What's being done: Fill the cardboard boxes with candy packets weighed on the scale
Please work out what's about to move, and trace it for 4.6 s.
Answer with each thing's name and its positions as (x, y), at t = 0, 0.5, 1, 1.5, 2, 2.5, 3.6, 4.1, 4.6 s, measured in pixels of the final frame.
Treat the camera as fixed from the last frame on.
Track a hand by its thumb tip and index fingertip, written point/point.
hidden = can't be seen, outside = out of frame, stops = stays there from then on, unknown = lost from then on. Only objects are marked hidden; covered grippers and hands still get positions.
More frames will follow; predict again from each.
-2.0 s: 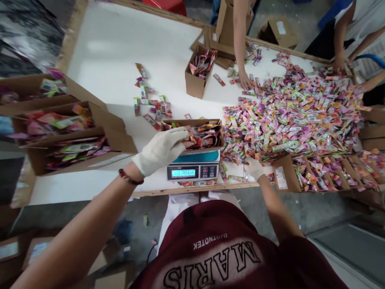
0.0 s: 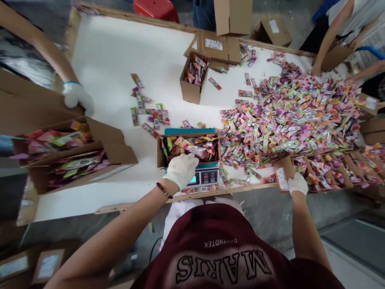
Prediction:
cardboard box of candy packets: (189, 150) (157, 150) (116, 149) (59, 148) stops
cardboard box of candy packets: (291, 173) (229, 136) (183, 147) (187, 148) (187, 148) (187, 148) (132, 166) (80, 171) (72, 170)
cardboard box of candy packets: (316, 173) (316, 173) (316, 173) (316, 173) (316, 173) (316, 173) hidden (288, 170) (188, 143)
right hand: (289, 177)/(293, 175) (241, 156)/(238, 157) (208, 159)/(202, 153) (226, 150)/(223, 146) (228, 148)/(226, 145) (218, 150)/(209, 132) unknown

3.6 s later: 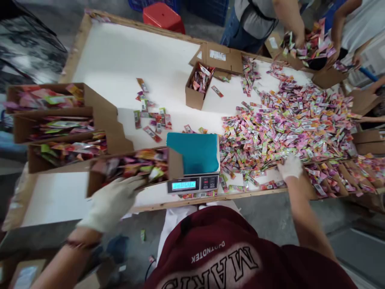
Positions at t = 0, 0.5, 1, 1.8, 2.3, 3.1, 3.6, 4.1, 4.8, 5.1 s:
cardboard box of candy packets: (134, 169) (79, 174) (78, 171) (82, 168) stops
cardboard box of candy packets: hidden (287, 177) (193, 148) (183, 153) stops
bunch of candy packets: hidden hidden hidden (187, 134) (243, 134) hidden hidden hidden hidden hidden
bunch of candy packets: hidden hidden hidden hidden hidden (202, 138) (216, 120) hidden hidden hidden
left hand: (135, 191)/(146, 186) (106, 187)/(104, 189) (110, 175)/(111, 174) (186, 149)/(185, 147) (224, 140)/(231, 135) (144, 166)/(148, 168) (141, 169)/(146, 169) (138, 166)/(144, 166) (144, 164)/(149, 164) (155, 161)/(160, 162)

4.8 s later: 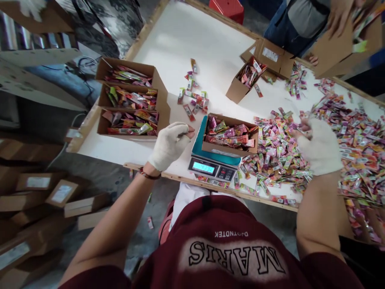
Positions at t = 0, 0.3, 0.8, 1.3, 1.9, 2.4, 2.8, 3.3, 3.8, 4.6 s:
cardboard box of candy packets: (230, 135) (230, 135) (230, 135) (230, 135) (230, 135) (230, 135) (229, 136) (152, 157) (126, 125) (127, 105)
cardboard box of candy packets: (245, 79) (245, 79) (245, 79) (245, 79) (245, 79) (245, 79) (245, 79) (241, 78) (241, 81) (229, 136)
left hand: (193, 134)/(194, 136) (203, 135)/(204, 137) (184, 138)/(185, 139) (202, 135)/(204, 136) (223, 127)/(222, 134) (212, 127)/(212, 131) (234, 156)/(236, 154) (159, 175)/(174, 174) (136, 138)/(142, 140) (197, 128)/(201, 128)
right hand: (291, 131)/(292, 125) (222, 124)/(223, 129) (297, 131)/(294, 125) (227, 132)/(225, 134) (298, 141)/(297, 135) (229, 132)/(225, 126) (277, 133)/(271, 135) (238, 84)/(239, 81) (227, 89)/(232, 90) (251, 156)/(249, 149)

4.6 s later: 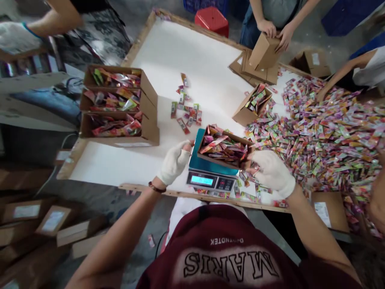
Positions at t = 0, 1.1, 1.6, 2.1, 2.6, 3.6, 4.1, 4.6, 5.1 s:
cardboard box of candy packets: (225, 149) (227, 150) (227, 150) (227, 150) (227, 150) (227, 150) (181, 157) (120, 137) (122, 124)
cardboard box of candy packets: (253, 104) (253, 104) (253, 104) (253, 104) (253, 104) (253, 104) (249, 104) (245, 104) (221, 150)
purple candy packet: hidden hidden hidden (271, 138) (213, 137) hidden hidden hidden hidden
left hand: (193, 146)/(197, 143) (197, 142)/(201, 139) (196, 142)/(200, 138) (206, 142)/(207, 144) (207, 144)/(208, 146) (219, 136)/(221, 136) (173, 175)/(184, 177) (130, 147)/(128, 152) (170, 140)/(167, 136)
right hand: (249, 169)/(246, 161) (293, 139)/(292, 131) (231, 142)/(229, 140) (271, 140)/(271, 137) (226, 144)/(217, 140) (268, 139)/(264, 133) unknown

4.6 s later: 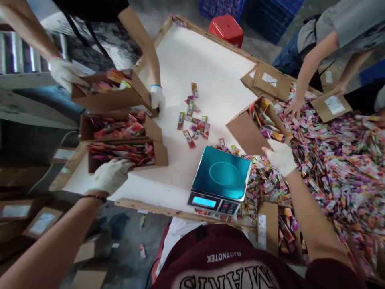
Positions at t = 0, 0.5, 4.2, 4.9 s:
cardboard box of candy packets: (125, 156) (131, 143) stops
cardboard box of candy packets: (259, 127) (234, 182) (255, 228) (255, 228)
left hand: (134, 167)/(132, 172) (179, 168)/(177, 160) (201, 213)/(203, 196) (196, 210)/(198, 195)
right hand: (264, 148)/(264, 143) (250, 200)/(239, 194) (282, 200)/(279, 193) (272, 184)/(266, 173)

